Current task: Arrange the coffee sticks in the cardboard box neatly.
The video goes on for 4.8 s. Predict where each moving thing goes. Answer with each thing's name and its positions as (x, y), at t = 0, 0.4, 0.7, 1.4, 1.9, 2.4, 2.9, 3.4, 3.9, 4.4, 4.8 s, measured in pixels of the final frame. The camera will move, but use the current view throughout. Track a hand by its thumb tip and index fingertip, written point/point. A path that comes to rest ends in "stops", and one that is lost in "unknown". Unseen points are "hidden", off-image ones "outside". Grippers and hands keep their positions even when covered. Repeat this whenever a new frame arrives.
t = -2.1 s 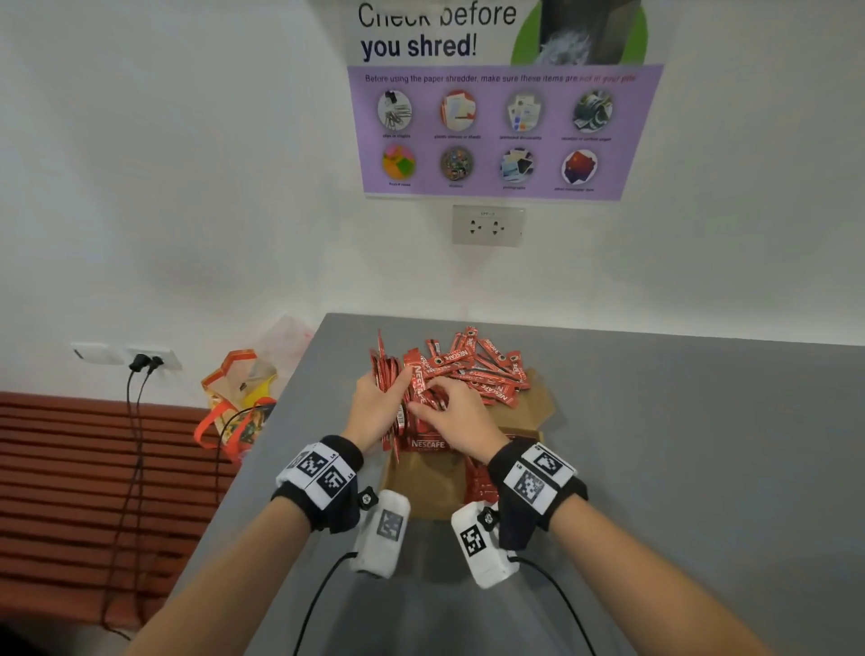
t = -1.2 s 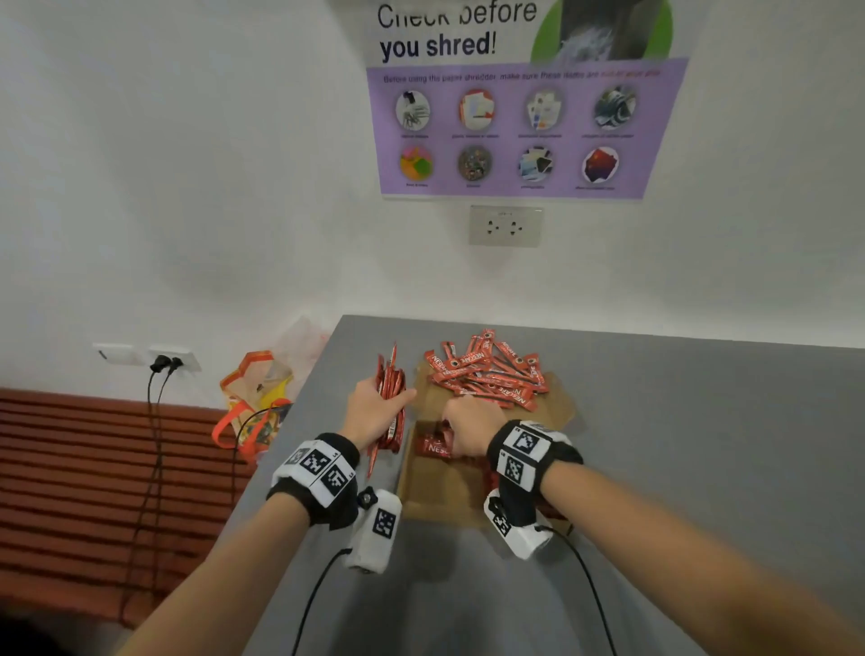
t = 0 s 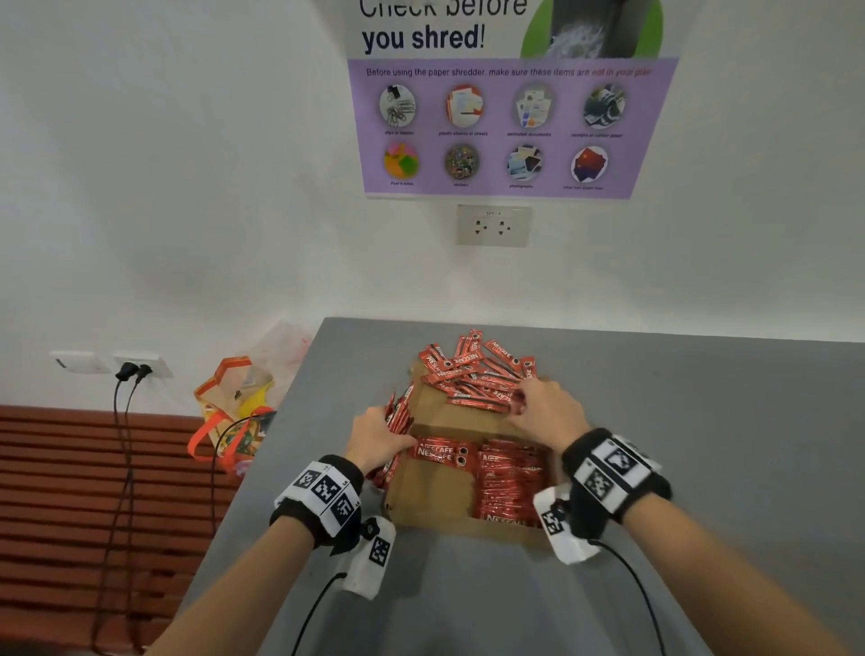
bunch of red coffee sticks: (393, 433) (389, 418) (405, 396) (393, 407) (390, 405) (399, 413) (420, 414) (435, 433) (409, 427) (411, 433) (411, 435)
red Nescafe coffee stick: hidden hidden (426, 403) (441, 410) (440, 413) (446, 425) (456, 423) (448, 463) (434, 458) (425, 458) (424, 456)
left hand: (416, 438)/(406, 424) (413, 414)/(402, 405) (425, 360)/(432, 370) (426, 391)/(422, 401) (425, 392)/(421, 399) (438, 409)/(431, 405) (455, 427)/(446, 425) (440, 450)/(432, 441) (415, 440)/(410, 423) (418, 441)/(413, 432) (412, 444)/(411, 434)
right hand: (508, 408)/(513, 406) (513, 423)/(515, 413) (422, 409)/(431, 419) (443, 416)/(434, 389) (441, 405)/(434, 419) (444, 395)/(447, 385) (460, 401)/(470, 398) (466, 457)/(460, 461) (459, 441)/(460, 444) (434, 444)/(440, 437) (432, 457)/(439, 435)

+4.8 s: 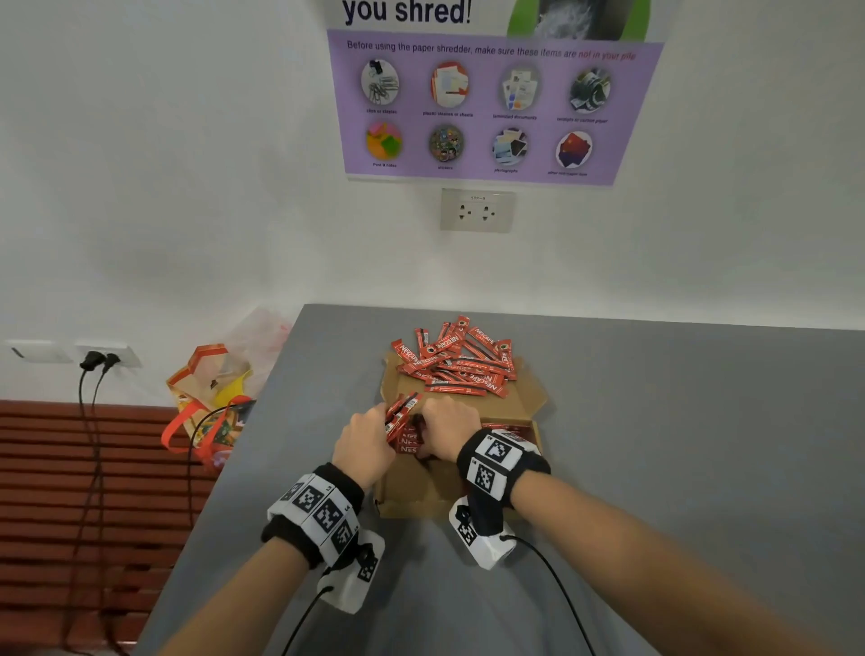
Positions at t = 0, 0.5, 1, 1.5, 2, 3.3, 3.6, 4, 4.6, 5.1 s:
bunch of red coffee sticks: (396, 422) (395, 422) (407, 415) (372, 398) (378, 397) (413, 427) (417, 435) (416, 430) (396, 417) (397, 420)
red Nescafe coffee stick: hidden hidden (418, 404) (444, 404) (426, 400) (431, 442) (428, 452) (424, 463) (410, 464) (409, 455)
left hand: (397, 431)/(396, 421) (399, 432)/(397, 418) (400, 422)/(412, 400) (393, 390)/(385, 395) (406, 368)/(404, 371) (424, 443)/(411, 435) (418, 440)/(413, 437) (415, 438)/(411, 431) (397, 428)/(392, 406) (401, 429)/(395, 410)
right hand: (417, 444)/(423, 422) (418, 437)/(426, 415) (415, 380)/(417, 382) (455, 388)/(454, 379) (433, 429)/(435, 428) (442, 427)/(444, 423) (447, 448)/(442, 451) (444, 439)/(449, 431) (428, 469)/(430, 441) (425, 437)/(427, 423)

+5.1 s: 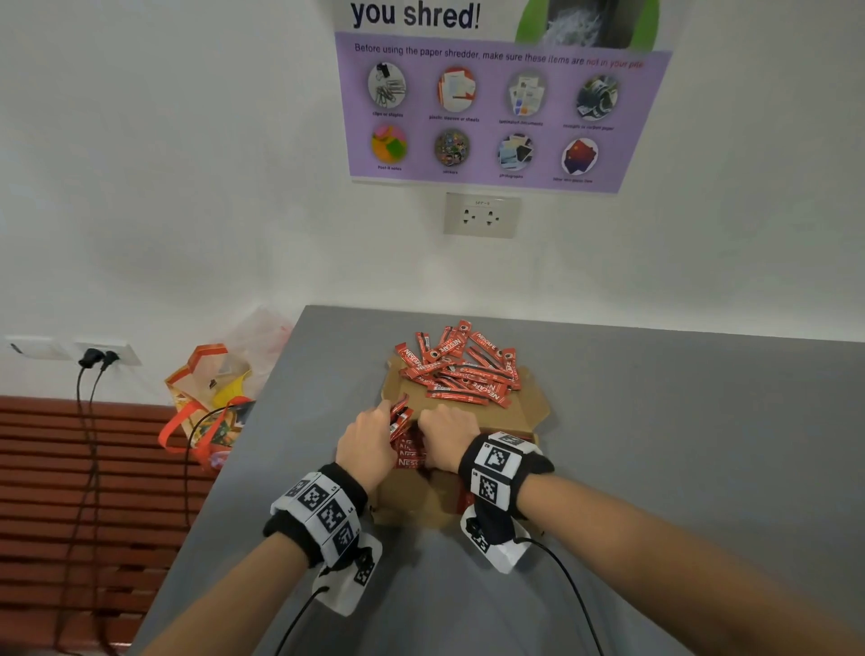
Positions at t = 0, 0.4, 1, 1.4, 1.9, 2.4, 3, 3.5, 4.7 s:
bunch of red coffee sticks: (397, 425) (397, 424) (411, 411) (419, 414) (403, 419) (393, 415) (399, 419) (406, 411) (430, 440)
red Nescafe coffee stick: hidden hidden (422, 403) (429, 419) (438, 398) (447, 390) (432, 417) (423, 449) (431, 471)
left hand: (402, 434)/(395, 415) (402, 434)/(396, 418) (427, 418)/(424, 388) (437, 430)/(435, 399) (425, 428)/(415, 417) (421, 384)/(425, 394) (431, 388)/(439, 393) (447, 406)/(437, 398) (419, 444)/(418, 441)
right hand: (426, 443)/(428, 428) (423, 464)/(426, 431) (409, 385)/(410, 380) (424, 402)/(428, 402) (460, 372)/(460, 375) (450, 397)/(456, 403) (424, 423)/(423, 419) (424, 421)/(422, 407) (444, 459)/(447, 449)

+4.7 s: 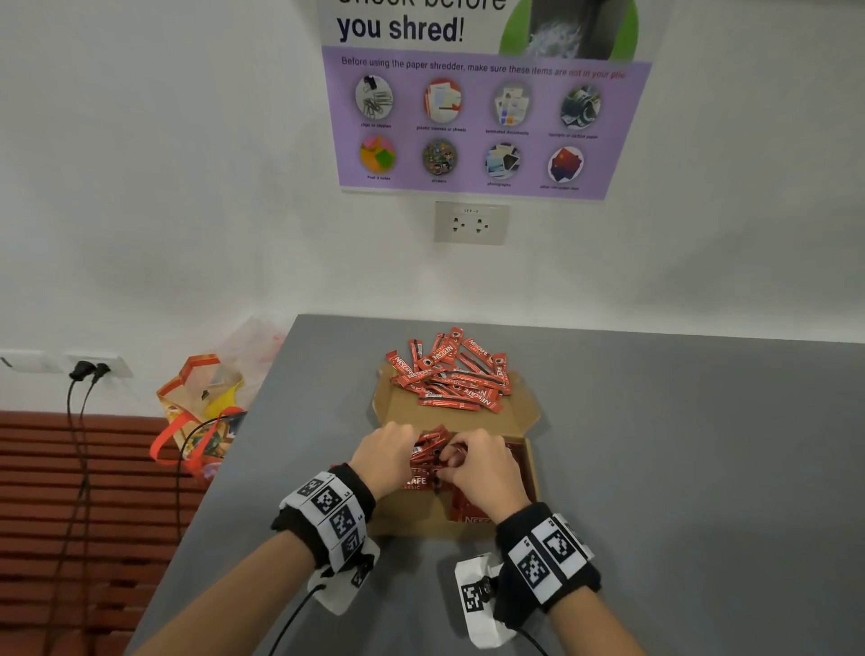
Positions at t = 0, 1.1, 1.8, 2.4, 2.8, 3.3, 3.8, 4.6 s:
bunch of red coffee sticks: (422, 448) (385, 425) (386, 424) (386, 387) (377, 406) (388, 409) (393, 427) (372, 413)
red Nescafe coffee stick: (423, 479) (400, 492) (395, 475) (412, 477) (412, 477) (412, 477) (412, 477) hidden
red Nescafe coffee stick: hidden hidden hidden (409, 413) (425, 399) (428, 424) (430, 438) (402, 469)
left hand: (411, 452)/(410, 449) (381, 442)/(384, 418) (389, 435)/(388, 419) (401, 369)/(395, 381) (402, 376)/(398, 397) (436, 414)/(426, 415) (423, 454)/(411, 449) (398, 426)/(388, 415)
right hand: (436, 467)/(439, 457) (416, 484)/(415, 456) (414, 473)/(416, 449) (393, 414)/(388, 415) (419, 414)/(426, 415) (435, 421)/(439, 414) (435, 426)/(436, 418) (412, 476)/(415, 467)

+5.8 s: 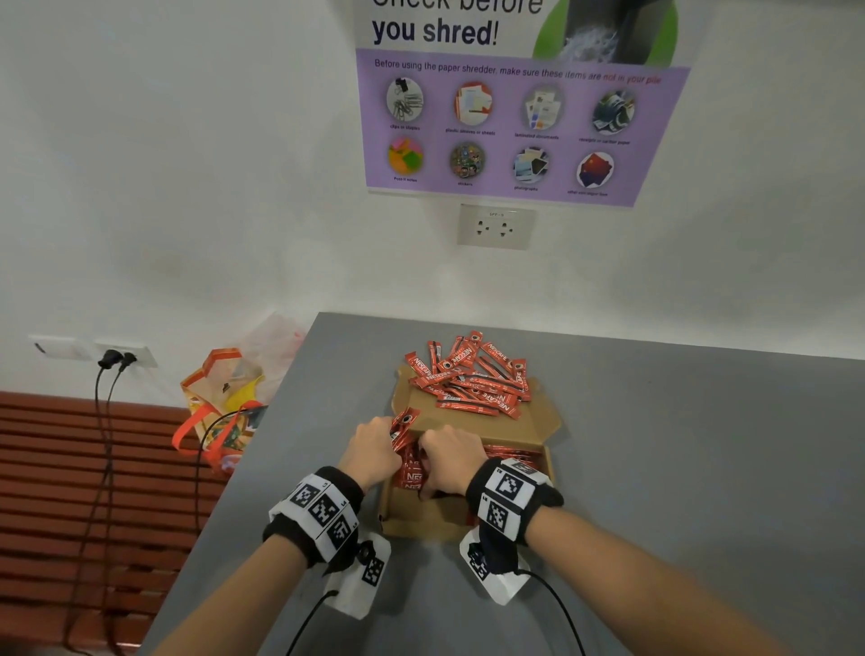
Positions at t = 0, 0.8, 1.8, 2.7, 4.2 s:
bunch of red coffee sticks: (400, 431) (400, 431) (405, 385) (380, 403) (395, 418)
red Nescafe coffee stick: (412, 476) (409, 476) (430, 485) stops
red Nescafe coffee stick: hidden hidden (424, 410) (444, 380) (434, 412)
left hand: (407, 444)/(404, 446) (405, 445)/(402, 448) (432, 358)/(418, 377) (411, 367)/(417, 389) (436, 423)/(428, 423)
right hand: (420, 489)/(429, 462) (413, 480)/(426, 453) (414, 418)/(411, 438) (458, 397)/(455, 388) (429, 421)/(435, 423)

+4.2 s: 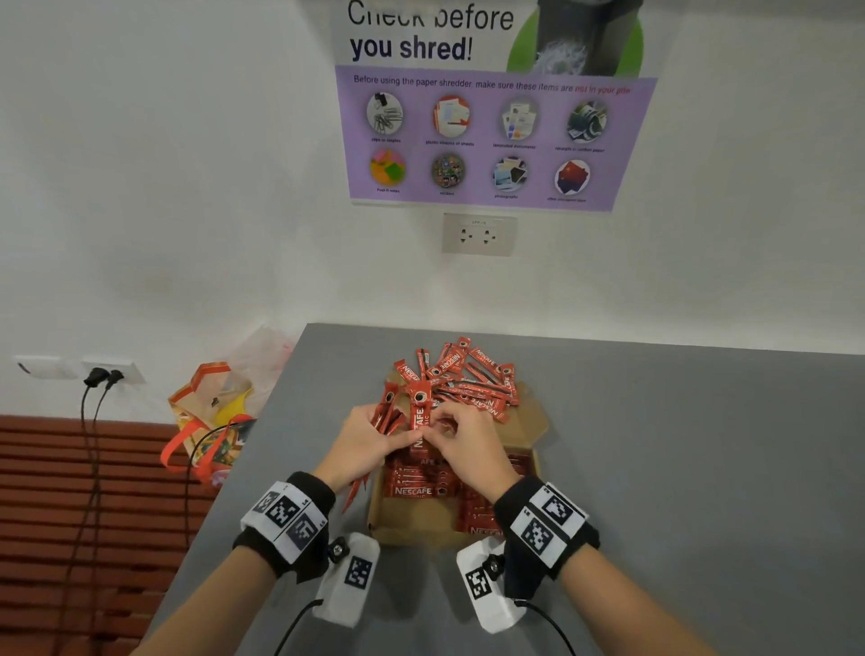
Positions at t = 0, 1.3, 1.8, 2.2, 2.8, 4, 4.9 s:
bunch of red coffee sticks: (383, 426) (388, 437) (389, 422) (446, 459) (443, 439) (418, 420) (419, 418)
red Nescafe coffee stick: (419, 418) (407, 498) (423, 499) stops
red Nescafe coffee stick: hidden hidden hidden (606, 467) (606, 467) (570, 417) hidden
left hand: (423, 429)/(415, 430) (398, 466)/(388, 434) (402, 427)/(397, 418) (490, 468)/(491, 448) (486, 442)/(481, 424) (438, 421)/(435, 421) (437, 423)/(436, 422)
right hand: (416, 428)/(423, 429) (420, 487)/(429, 473) (422, 423)/(439, 436) (451, 341)/(457, 375) (467, 372)/(463, 394) (561, 418)/(559, 421) (492, 475)/(525, 455)

